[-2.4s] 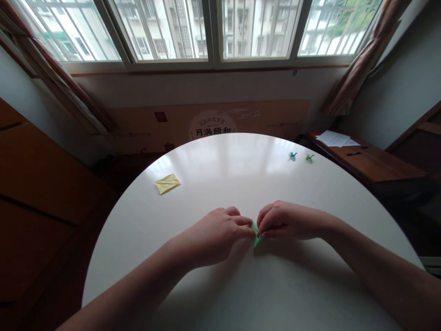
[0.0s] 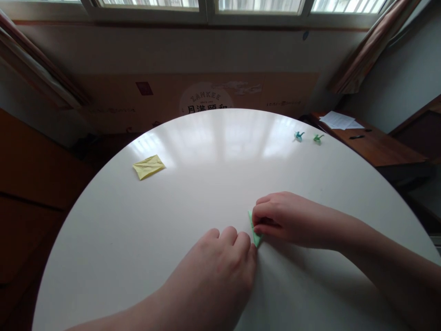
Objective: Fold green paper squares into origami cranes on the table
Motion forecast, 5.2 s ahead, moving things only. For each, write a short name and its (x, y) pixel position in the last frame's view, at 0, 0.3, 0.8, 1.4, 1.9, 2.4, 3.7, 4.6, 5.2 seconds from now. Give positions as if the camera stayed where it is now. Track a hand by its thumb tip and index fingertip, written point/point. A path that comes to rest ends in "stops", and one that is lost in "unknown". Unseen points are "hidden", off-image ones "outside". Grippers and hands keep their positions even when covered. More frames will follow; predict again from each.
left hand: (239, 269)/(247, 262) (237, 271)/(247, 262) (226, 258)/(240, 257) (235, 258)/(251, 253) (229, 272)/(248, 262) (227, 267)/(247, 259) (243, 263)/(251, 259) (250, 260)/(256, 258) (248, 262)/(260, 257)

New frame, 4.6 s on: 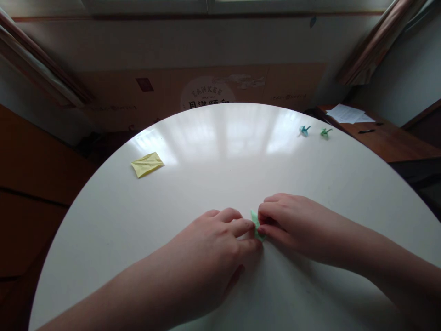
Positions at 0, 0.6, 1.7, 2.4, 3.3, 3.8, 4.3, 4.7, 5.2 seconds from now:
left hand: (249, 264)/(257, 262) (248, 266)/(261, 261) (251, 256)/(261, 252) (252, 267)/(251, 247) (243, 257)/(250, 242) (243, 258)/(252, 239) (247, 262)/(254, 235) (250, 266)/(254, 238) (238, 242)/(248, 228)
right hand: (262, 227)/(272, 234) (262, 226)/(272, 232) (272, 219)/(273, 217) (271, 230)/(264, 226) (261, 218)/(262, 231) (260, 219)/(268, 233) (273, 228)/(282, 240) (280, 224)/(285, 239) (265, 180)/(258, 183)

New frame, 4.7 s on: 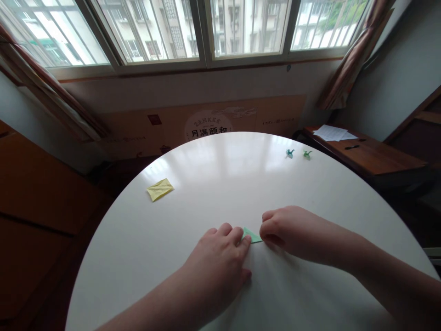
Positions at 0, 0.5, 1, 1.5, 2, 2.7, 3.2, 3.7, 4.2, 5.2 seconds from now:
green folded origami paper: (253, 236) (248, 239) (249, 235) (248, 226) (248, 215) (251, 229) (249, 231) (245, 214) (242, 212) (245, 210)
left hand: (249, 269)/(253, 247) (239, 249)/(247, 237) (237, 239)/(247, 232) (237, 233)/(244, 231) (244, 224)/(244, 216) (253, 229)/(246, 218) (252, 228)/(245, 218) (236, 222)/(246, 221) (236, 218)/(243, 219) (234, 223)/(245, 209)
right hand: (272, 234)/(277, 245) (258, 198)/(253, 200) (256, 200)/(255, 203) (261, 221)/(249, 219) (250, 225)/(248, 226) (251, 235)/(244, 239) (252, 237)/(244, 241) (247, 225)/(242, 228) (247, 219)/(239, 221) (252, 210)/(246, 216)

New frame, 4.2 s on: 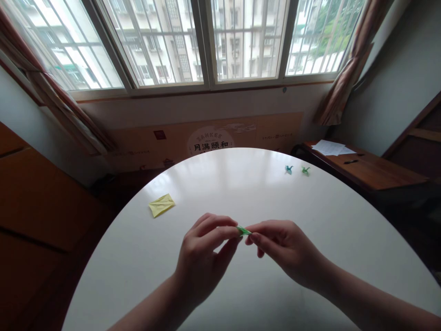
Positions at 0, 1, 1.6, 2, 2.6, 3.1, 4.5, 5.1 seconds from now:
green folded origami paper: (244, 231) (246, 229) (245, 232) (250, 240) (250, 248) (245, 237) (244, 249) (251, 240)
left hand: (237, 237)/(244, 239) (236, 243)/(246, 229) (251, 236)/(251, 245) (250, 236)/(249, 243) (249, 238)/(249, 245) (246, 233)/(242, 237) (251, 243)/(238, 243) (235, 245)/(231, 245)
right hand: (249, 238)/(241, 240) (253, 229)/(247, 235) (249, 236)/(245, 236) (249, 235)/(252, 243) (244, 248)/(247, 254) (248, 237)/(246, 243) (246, 240)/(242, 240) (250, 231)/(252, 234)

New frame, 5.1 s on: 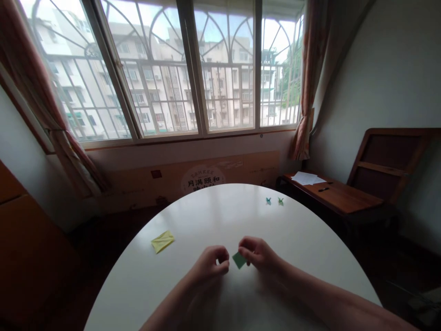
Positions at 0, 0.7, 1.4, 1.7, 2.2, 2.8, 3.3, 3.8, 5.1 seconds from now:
green folded origami paper: (239, 259) (236, 256) (234, 258) (231, 254) (231, 253) (233, 258) (233, 260) (235, 268) (241, 282)
left hand: (228, 266)/(226, 267) (236, 252)/(232, 262) (234, 253)/(232, 258) (231, 248)/(229, 254) (231, 247)/(229, 253) (234, 250)/(232, 255) (234, 251)/(233, 254) (238, 257)/(238, 256) (229, 290)/(247, 296)
right hand: (238, 251)/(241, 256) (235, 253)/(237, 256) (237, 257)/(238, 259) (240, 249)/(241, 253) (239, 251)/(236, 246) (236, 258)/(234, 254) (237, 256)/(234, 253) (238, 263)/(237, 267) (247, 286)/(243, 290)

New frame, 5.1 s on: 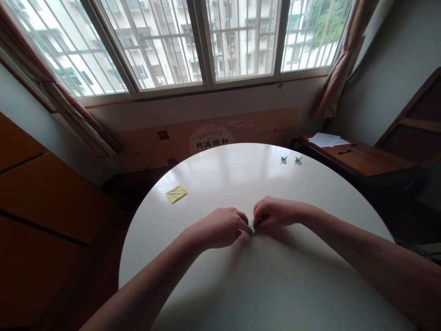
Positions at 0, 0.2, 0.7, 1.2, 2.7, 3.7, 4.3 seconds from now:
left hand: (240, 233)/(258, 239) (241, 236)/(256, 241) (244, 232)/(254, 236) (243, 235)/(251, 238) (243, 236)/(251, 238) (243, 242)/(252, 236) (250, 246)/(258, 229)
right hand: (258, 231)/(253, 233) (256, 227)/(252, 230) (255, 221)/(254, 225) (257, 223)/(257, 227) (253, 221)/(257, 225) (256, 221)/(262, 220) (257, 219)/(261, 219)

